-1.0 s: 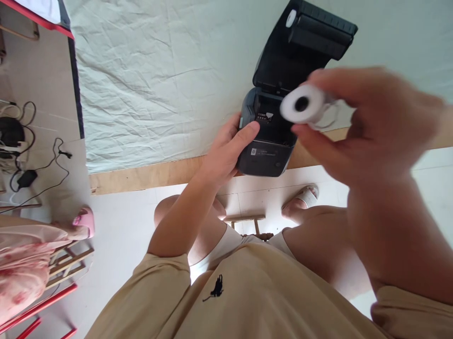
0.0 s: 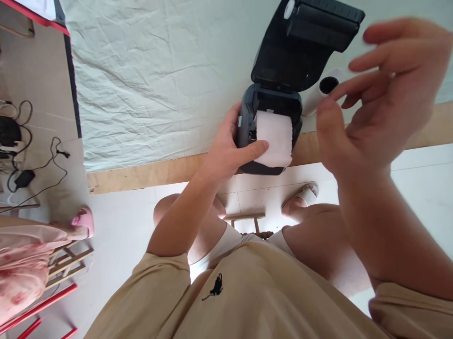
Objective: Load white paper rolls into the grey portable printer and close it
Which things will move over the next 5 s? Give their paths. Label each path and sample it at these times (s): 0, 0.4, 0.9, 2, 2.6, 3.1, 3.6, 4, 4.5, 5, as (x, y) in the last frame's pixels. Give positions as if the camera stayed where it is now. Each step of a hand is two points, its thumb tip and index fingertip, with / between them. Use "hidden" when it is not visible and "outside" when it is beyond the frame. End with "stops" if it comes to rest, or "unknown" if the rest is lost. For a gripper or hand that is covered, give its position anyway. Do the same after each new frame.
white paper roll with narrow core: (274, 134) (274, 154) (272, 152) (274, 130) (279, 134) (431, 65) (384, 75) (388, 71) stops
left hand: (270, 140)/(258, 107) (278, 140)/(259, 109) (266, 111)/(262, 115) (232, 100)/(254, 113) (248, 104)/(266, 106) stops
right hand: (324, 109)/(330, 82) (296, 126)/(319, 123) (274, 133)/(305, 127) (314, 109)/(345, 112) (279, 141)/(274, 122) (401, 64)/(424, 59) (354, 103)/(379, 48) (307, 115)/(331, 60) (305, 113)/(320, 89) (330, 116)/(366, 56)

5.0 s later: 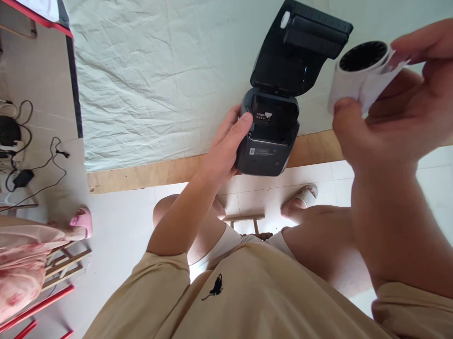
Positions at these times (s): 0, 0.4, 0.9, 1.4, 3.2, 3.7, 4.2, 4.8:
white paper roll with wide core: (360, 80) (277, 115) (266, 136) (270, 138) (264, 155) (275, 136) (295, 118) (318, 97)
left hand: (247, 108)/(257, 108) (253, 113)/(259, 104) (256, 117)/(258, 107) (269, 140)/(257, 104) unknown
right hand: (328, 118)/(361, 61) (289, 122)/(279, 121) (269, 158)/(265, 154) (307, 117)/(332, 60) (275, 145)/(292, 94) (281, 128)/(283, 120) unknown

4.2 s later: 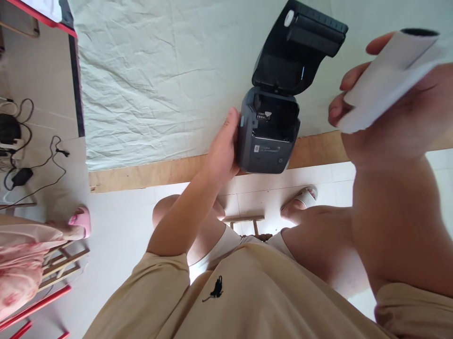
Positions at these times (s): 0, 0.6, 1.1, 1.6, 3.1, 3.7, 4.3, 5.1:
white paper roll with narrow core: (384, 80) (384, 80) (376, 82) (393, 64) (274, 137) (276, 152) (274, 159) (275, 152)
white paper roll with wide core: (299, 119) (321, 99) (318, 103) stops
left hand: (236, 99)/(268, 119) (238, 105)/(266, 119) (239, 107)/(264, 121) (255, 112)/(264, 119) (276, 133)/(263, 116) (275, 146)/(258, 101) (283, 117)/(269, 112) (239, 107)/(254, 125)

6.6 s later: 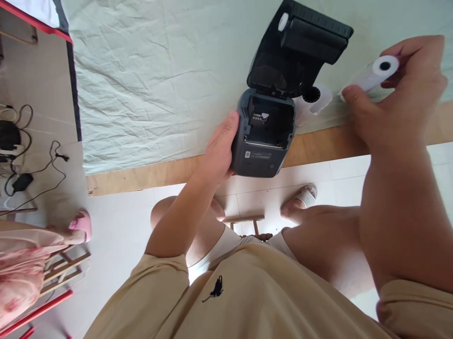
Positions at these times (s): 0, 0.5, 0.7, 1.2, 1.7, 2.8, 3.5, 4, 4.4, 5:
white paper roll with wide core: (309, 102) (310, 101) (324, 91) (276, 126) (267, 140) (269, 157) (265, 131) (270, 136) (341, 104) (324, 102)
left hand: (232, 109)/(255, 118) (236, 110)/(254, 121) (237, 102)/(255, 122) (257, 111)/(258, 121) (268, 134)/(255, 112) (240, 98)/(261, 105) (229, 105)/(249, 120) (246, 109)/(257, 133) (237, 103)/(257, 120) (245, 100)/(256, 123)
right hand: (339, 103)/(374, 61) (296, 122)/(305, 84) (317, 106)/(342, 54) (279, 124)/(278, 123) (297, 159)/(289, 138) (279, 133)/(281, 90) (326, 96)/(331, 81) (276, 137)/(271, 117) (343, 93)/(332, 89) (300, 118)/(321, 94)

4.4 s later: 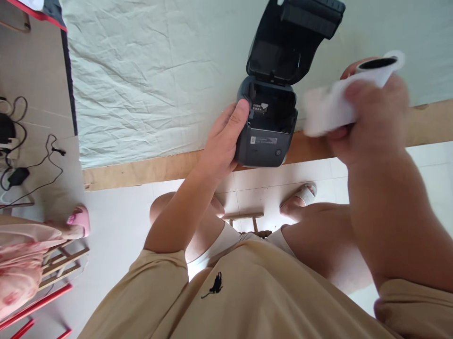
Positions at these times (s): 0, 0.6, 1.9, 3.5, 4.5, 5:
white paper roll with narrow core: (395, 59) (395, 59) (365, 77) (271, 129) (267, 151) (270, 152)
white paper roll with wide core: (350, 96) (330, 96) (325, 95) stops
left hand: (241, 95)/(261, 113) (250, 90)/(260, 116) (250, 84)/(257, 119) (268, 140)/(254, 107) (266, 114)/(262, 106) (272, 112)/(264, 108)
right hand: (354, 84)/(340, 82) (304, 112)/(327, 88) (296, 111)/(338, 46) unknown

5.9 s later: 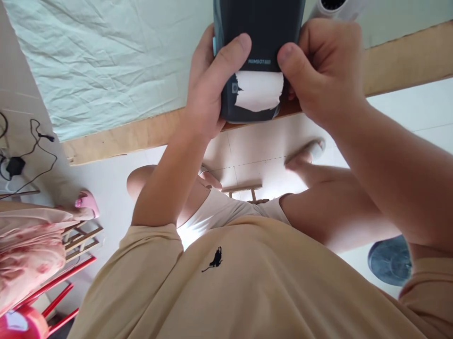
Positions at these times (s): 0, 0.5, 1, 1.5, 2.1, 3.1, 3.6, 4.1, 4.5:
grey portable printer: (257, 52) (257, 42) (258, 38) (258, 41) (258, 40) (252, 40) (249, 40) (252, 42) (253, 45)
white paper roll with narrow core: (258, 89) (257, 85) (255, 74) (254, 81) (253, 77) (256, 53) (313, 13) outside outside
left hand: (244, 21)/(246, 32) (250, 11)/(250, 31) outside/(243, 25) (256, 6)/(253, 17) outside/(242, 29) (201, 3)/(237, 53) outside/(245, 30) outside/(244, 36) outside/(246, 27)
right hand: (273, 47)/(302, 74) (273, 43)/(300, 76) (274, 49)/(300, 81) (275, 55)/(303, 83) (275, 53)/(300, 84) (273, 36)/(276, 30) unknown

